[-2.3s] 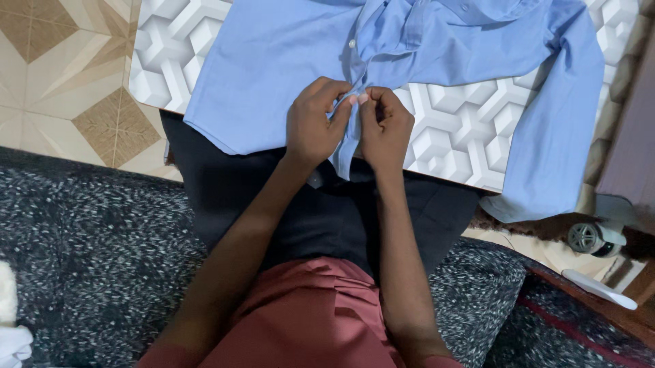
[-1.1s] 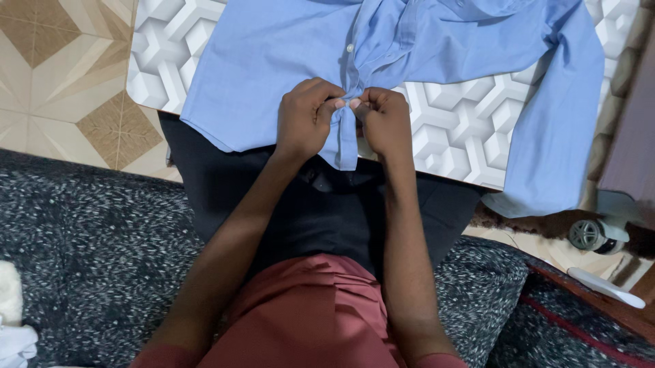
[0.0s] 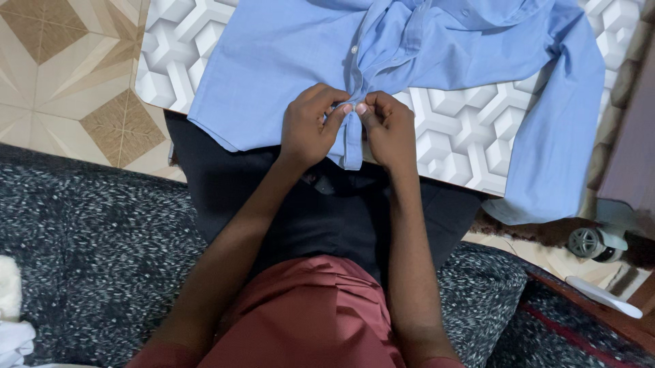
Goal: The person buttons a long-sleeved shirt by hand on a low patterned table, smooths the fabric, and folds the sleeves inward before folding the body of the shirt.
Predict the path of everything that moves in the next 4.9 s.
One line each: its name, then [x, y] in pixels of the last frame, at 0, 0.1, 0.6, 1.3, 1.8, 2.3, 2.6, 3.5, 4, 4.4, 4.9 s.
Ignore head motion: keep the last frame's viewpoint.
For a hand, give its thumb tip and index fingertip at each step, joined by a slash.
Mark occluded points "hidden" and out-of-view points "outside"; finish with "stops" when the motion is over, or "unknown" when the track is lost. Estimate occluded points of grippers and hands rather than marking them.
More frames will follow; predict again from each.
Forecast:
light blue long-sleeved shirt: [374, 39] [374, 38] [376, 41] [407, 70] [399, 45] [403, 42] [394, 48] [384, 36] [386, 38] [390, 30] [388, 28]
left hand: [350, 106]/[346, 99] [350, 106]/[346, 99] [342, 99]/[338, 93] [314, 82]/[317, 79] [325, 83]/[323, 75] [325, 105]/[324, 92] [319, 121]/[325, 105] [321, 115]/[313, 102] [329, 110]/[300, 77] [329, 109]/[305, 83] [331, 61]/[317, 34]
right hand: [358, 106]/[357, 110] [358, 106]/[357, 110] [364, 107]/[363, 110] [489, 140]/[490, 116] [341, 138]/[345, 103] [503, 114]/[578, 114] [559, 129]/[565, 118] [650, 95]/outside [491, 49]/[530, 23] [433, 17]/outside outside

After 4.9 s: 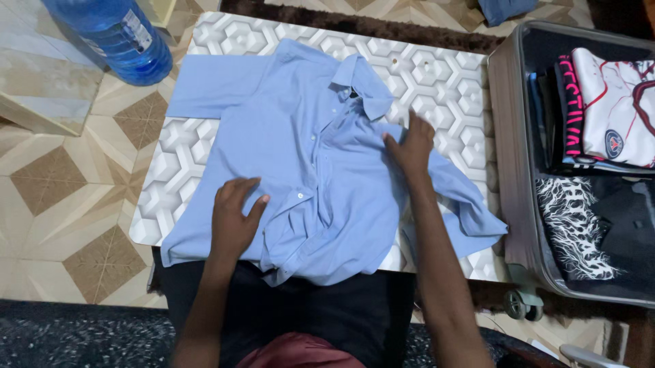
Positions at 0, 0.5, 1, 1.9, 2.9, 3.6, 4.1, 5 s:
light blue long-sleeved shirt: [312, 169] [321, 177] [328, 184] [316, 173] [302, 189] [310, 166] [304, 165] [284, 173]
left hand: [269, 199]/[257, 182] [276, 180]/[257, 175] [299, 93]/[293, 64] [222, 61]/[222, 49] [246, 106]/[242, 96] [259, 84]/[243, 64] [256, 79]/[239, 60] [177, 279]/[149, 270]
right hand: [387, 136]/[406, 120] [438, 173]/[451, 163] [372, 167]/[390, 149] [412, 115]/[418, 107] [367, 142]/[375, 129] [354, 101]/[361, 80] [354, 81]/[358, 65] [280, 263]/[293, 233]

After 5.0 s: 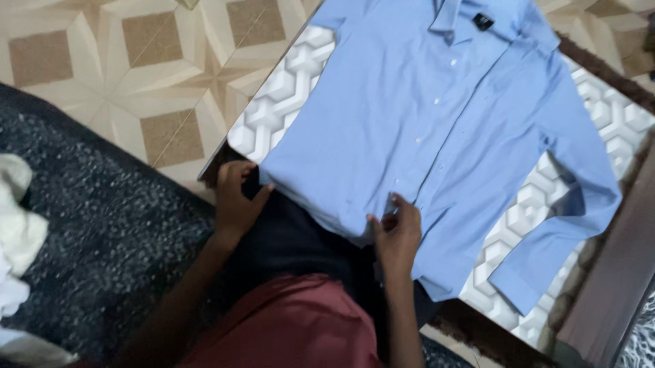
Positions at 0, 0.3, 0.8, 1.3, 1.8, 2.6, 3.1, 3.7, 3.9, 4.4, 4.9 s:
light blue long-sleeved shirt: [420, 133] [411, 134] [428, 145] [433, 154] [437, 164] [442, 150] [438, 136] [433, 143] [439, 143] [436, 141] [433, 138]
left hand: [273, 183]/[254, 164] [268, 185]/[257, 178] [308, 196]/[305, 189] [416, 258]/[412, 235] [399, 228]/[400, 220] [404, 259]/[398, 249] [409, 256]/[403, 245] [410, 257]/[394, 253] [411, 259]/[393, 253] [411, 262]/[395, 256] [408, 259]/[397, 250]
right hand: [368, 216]/[393, 194] [370, 216]/[380, 198] [392, 239]/[410, 225] [457, 285]/[469, 292] [492, 305]/[491, 310] [496, 293]/[507, 292] [506, 85]/[527, 65] [460, 53]/[481, 31] [465, 41]/[477, 43] [481, 23]/[499, 4] [443, 42]/[462, 20]

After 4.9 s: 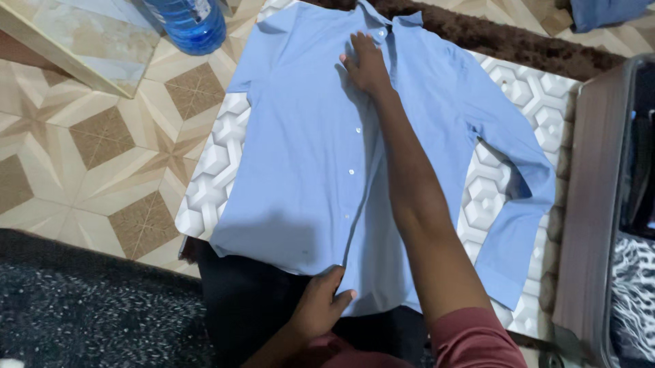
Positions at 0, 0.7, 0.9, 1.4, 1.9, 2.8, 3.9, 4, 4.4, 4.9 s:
light blue long-sleeved shirt: [353, 158] [357, 163] [352, 155] [346, 164] [346, 158] [349, 165] [356, 177] [354, 176] [360, 166] [354, 178]
left hand: [354, 292]/[343, 285] [321, 296]/[319, 291] [270, 236]/[257, 219] [258, 204]/[229, 170] [268, 167]/[242, 134] [280, 173]/[266, 151] [321, 315]/[340, 311] [323, 317]/[339, 314] [326, 326]/[335, 315] [327, 334]/[329, 324]
right hand: [342, 59]/[354, 33] [386, 165]/[403, 140] [410, 191]/[437, 168] [406, 207]/[440, 180] [413, 170]/[443, 146] [450, 234]/[461, 226] [460, 332]/[459, 322] [459, 333]/[460, 324] [458, 338]/[462, 334] [367, 315]/[378, 299]

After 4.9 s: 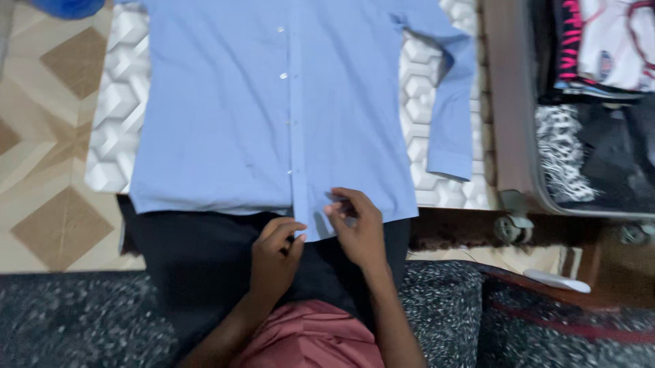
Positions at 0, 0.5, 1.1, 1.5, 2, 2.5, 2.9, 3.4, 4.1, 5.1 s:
light blue long-sleeved shirt: [289, 82] [269, 93] [263, 87] [267, 86] [275, 91] [279, 89] [279, 86] [280, 71] [283, 71] [282, 81]
left hand: [302, 236]/[301, 227] [259, 224]/[247, 212] [229, 239]/[243, 259] [156, 221]/[156, 213] [195, 219]/[181, 217] [324, 169]/[289, 132] [321, 167]/[288, 132] [322, 157]/[289, 126] [319, 155]/[287, 124] [319, 164]/[288, 129]
right hand: [332, 206]/[339, 191] [277, 208]/[289, 186] [261, 221]/[271, 204] [282, 185]/[291, 155] [386, 150]/[393, 141] [400, 145]/[403, 145] [370, 77]/[384, 49] [363, 33]/[378, 13] outside [342, 129]/[376, 99]

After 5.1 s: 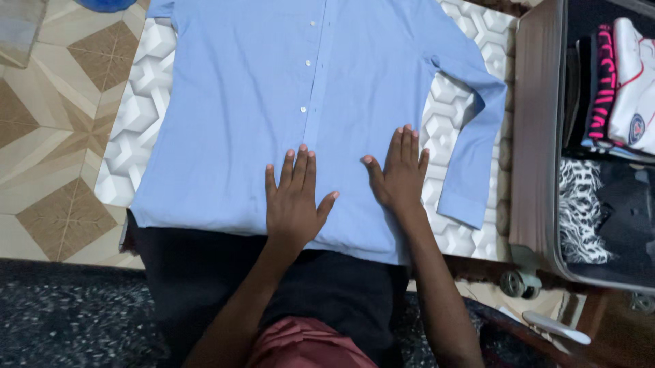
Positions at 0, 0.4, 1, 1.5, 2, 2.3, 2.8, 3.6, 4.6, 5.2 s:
light blue long-sleeved shirt: [309, 102] [305, 118] [294, 131] [288, 139] [280, 139] [279, 138] [286, 121] [290, 112] [292, 112] [288, 118]
left hand: [336, 192]/[309, 153] [331, 198]/[310, 154] [304, 219]/[291, 182] [287, 247]/[273, 238] [293, 260]/[282, 261] [291, 249]/[284, 248] [276, 207]/[268, 208] [281, 203]/[280, 204] [281, 196]/[280, 200] [225, 191]/[212, 181]
right hand: [364, 157]/[402, 130] [391, 203]/[428, 182] [400, 251]/[415, 250] [303, 230]/[316, 218] [284, 213]/[301, 213] [289, 208]/[305, 212] [291, 206]/[300, 208] [295, 208]/[291, 205] [287, 205]/[287, 204] [286, 208]/[290, 201]

